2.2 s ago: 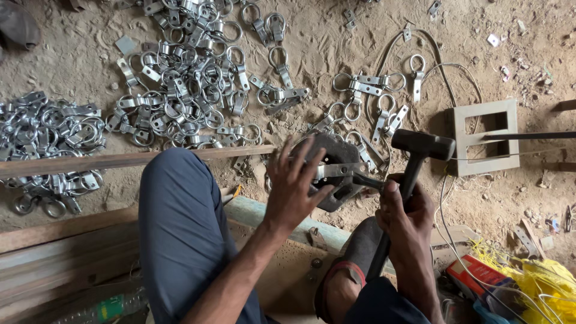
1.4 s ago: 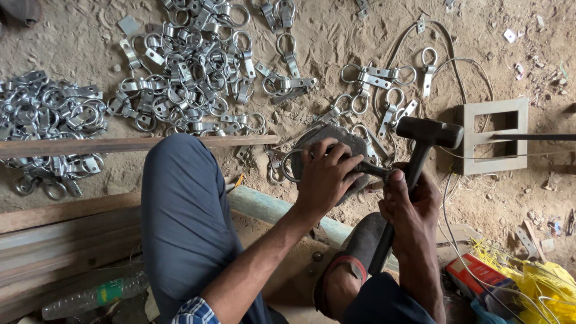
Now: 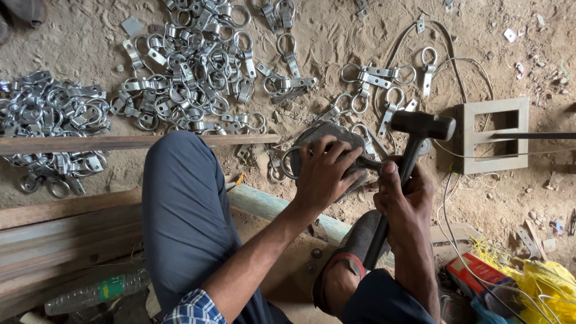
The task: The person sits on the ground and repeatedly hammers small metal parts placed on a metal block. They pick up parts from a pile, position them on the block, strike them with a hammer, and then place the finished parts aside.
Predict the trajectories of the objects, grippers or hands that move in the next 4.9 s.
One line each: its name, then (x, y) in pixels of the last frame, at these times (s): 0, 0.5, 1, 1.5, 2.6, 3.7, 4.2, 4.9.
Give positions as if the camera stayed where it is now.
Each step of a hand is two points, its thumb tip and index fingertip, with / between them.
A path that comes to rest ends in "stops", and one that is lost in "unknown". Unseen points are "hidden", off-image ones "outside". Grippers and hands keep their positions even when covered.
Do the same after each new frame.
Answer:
short-handled sledge hammer: (412, 151) (413, 150) (415, 198) (406, 206) (396, 208) (399, 208) stops
steel punch: (369, 164) (373, 165) (369, 164) (364, 166) (323, 159) (357, 167) (351, 167) (352, 166)
metal strap with ring: (300, 161) (318, 154) stops
left hand: (364, 175)/(358, 148) (368, 171)/(371, 153) (366, 169)/(368, 152) (362, 169)/(364, 153) (339, 170)/(334, 160) (373, 173)/(371, 157) (368, 174)/(366, 160) (368, 172)/(367, 159)
right hand: (388, 166)/(385, 168) (408, 168)/(392, 168) (410, 223)/(405, 220) (403, 230)/(403, 220) (397, 224)/(379, 224) (402, 225)/(380, 224) stops

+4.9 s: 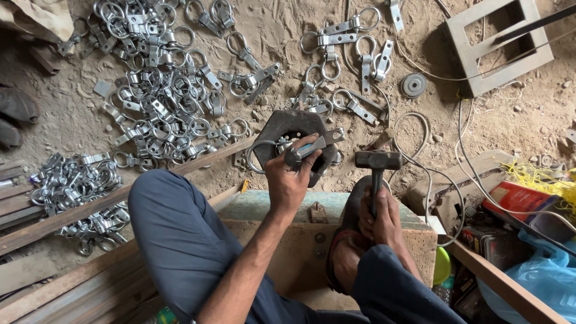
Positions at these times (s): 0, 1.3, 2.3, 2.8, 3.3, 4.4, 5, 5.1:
short-handled sledge hammer: (377, 174) (372, 183) (415, 167) (413, 166) (389, 161) (368, 200) (373, 188) (375, 189)
steel punch: (301, 152) (317, 148) (309, 147) (314, 141) (330, 138) (211, 152) (232, 94) (258, 84)
metal strap with ring: (286, 146) (286, 146) (286, 146) (286, 146) (286, 146) (286, 146) (294, 143) (299, 143)
left hand: (318, 152)/(315, 140) (325, 155)/(320, 135) (323, 147)/(319, 132) (325, 144)/(320, 129) (331, 146)/(326, 123) (234, 158)/(232, 159) (258, 117)/(248, 107) (282, 110)/(276, 98)
right hand: (384, 190)/(365, 196) (373, 216)/(369, 219) (420, 189)/(396, 193) (418, 189)/(395, 192) (393, 189)/(389, 183) (407, 233)/(389, 233) (381, 213)/(370, 212) (378, 213)/(368, 211)

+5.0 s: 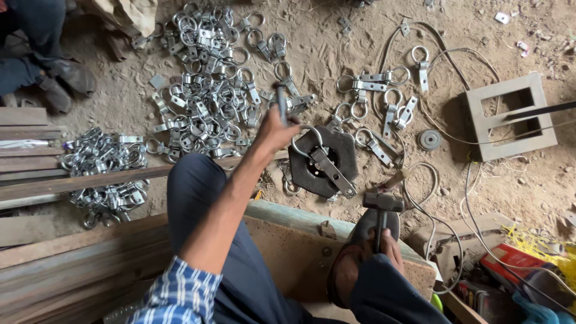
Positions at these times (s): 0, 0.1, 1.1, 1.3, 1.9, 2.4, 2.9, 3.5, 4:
short-handled sledge hammer: (383, 214) (384, 215) (382, 215) (382, 213) (382, 216) (381, 218) (381, 217) (364, 205) (330, 178)
steel punch: (282, 105) (306, 102) (300, 100) (355, 102) (272, 146) (268, 166) (273, 162) (291, 162) (288, 169)
left hand: (298, 129)/(291, 119) (321, 127)/(317, 116) (312, 120)/(306, 110) (347, 123)/(352, 109) (278, 160)/(282, 162) (283, 169)/(280, 160) (285, 167)/(285, 156) (291, 168)/(291, 154) (296, 175)/(297, 156)
right hand: (387, 238)/(376, 236) (384, 237)/(374, 235) (388, 235)/(372, 235) (387, 235)/(372, 235) (383, 233)/(369, 234) (385, 234)/(370, 234) (383, 235)/(369, 236) (369, 232)/(369, 220) (335, 194)/(339, 194)

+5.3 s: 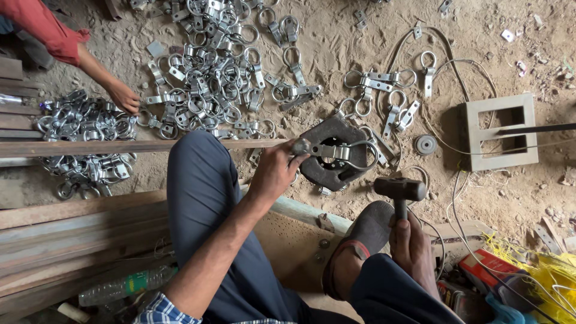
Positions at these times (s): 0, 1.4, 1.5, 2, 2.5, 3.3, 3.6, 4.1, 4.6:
short-handled sledge hammer: (400, 200) (363, 164) (346, 157) (403, 181) (405, 184) (402, 194) (402, 193) (379, 174) (348, 149)
steel punch: (301, 148) (312, 157) (308, 152) (317, 154) (290, 141) (292, 142) (297, 141) (312, 144) (312, 146)
left hand: (307, 155)/(306, 144) (313, 166)/(313, 151) (311, 168)/(310, 152) (315, 160)/(313, 147) (300, 150)/(299, 147) (304, 149)/(304, 138) (306, 149)/(306, 140) (309, 151)/(310, 131) (311, 152)/(312, 133)
right hand: (404, 216)/(390, 225) (376, 196)/(372, 193) (356, 189)/(361, 174) (370, 179)/(361, 165) (400, 203)/(387, 206) (400, 208)/(389, 220) (398, 208)/(387, 220) (384, 198)/(383, 198) (361, 183)/(360, 189)

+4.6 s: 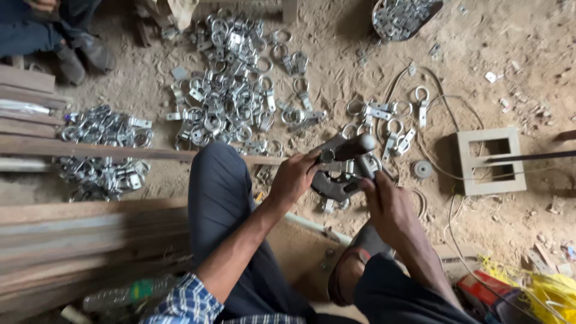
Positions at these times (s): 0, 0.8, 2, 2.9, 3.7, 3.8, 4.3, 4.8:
short-handled sledge hammer: (357, 157) (401, 205) (374, 167) (504, 217) (370, 219) (371, 217) (377, 214) (369, 197)
steel punch: (323, 157) (302, 158) (325, 163) (314, 162) (285, 150) (290, 154) (300, 161) (317, 165)
left hand: (322, 162)/(324, 145) (313, 164)/(313, 155) (320, 167)/(322, 153) (316, 169)/(314, 162) (294, 156)/(294, 155) (299, 160)/(299, 156) (310, 166)/(310, 158) (318, 173)/(316, 158)
right hand: (368, 187)/(367, 194) (400, 222)/(392, 236) (378, 189)/(377, 187) (396, 187)/(390, 176) (363, 236)/(365, 232) (365, 237)/(371, 229) (370, 230)/(374, 225) (370, 215)/(378, 203)

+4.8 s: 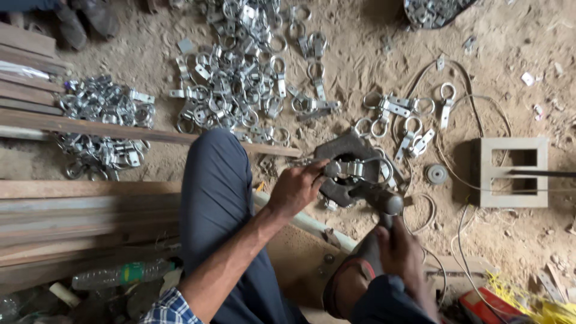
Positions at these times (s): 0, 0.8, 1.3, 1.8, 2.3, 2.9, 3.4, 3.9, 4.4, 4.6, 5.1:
short-handled sledge hammer: (382, 207) (550, 234) (429, 185) (361, 183) (422, 207) (417, 167) (422, 167) (418, 171) stops
steel punch: (328, 168) (331, 168) (330, 166) (326, 166) (287, 125) (299, 142) (312, 131) (311, 148) (321, 159) (328, 161) (330, 161)
left hand: (327, 176)/(327, 160) (327, 177)/(328, 165) (331, 174)/(327, 166) (327, 180)/(323, 169) (288, 127)/(304, 125) (300, 142)/(304, 153) (312, 135)/(329, 141) (317, 152)/(320, 148) (329, 163)/(331, 156) (332, 166)/(333, 153) (334, 166)/(338, 151)
right hand: (381, 227)/(391, 214) (420, 206)/(431, 191) (416, 213)/(412, 203) (376, 210)/(370, 214) (400, 221)/(401, 236) (382, 177)/(394, 185) (386, 180)/(398, 184) (386, 181)/(399, 187) (385, 181)/(399, 190) (385, 182)/(399, 191) (388, 179)/(399, 184)

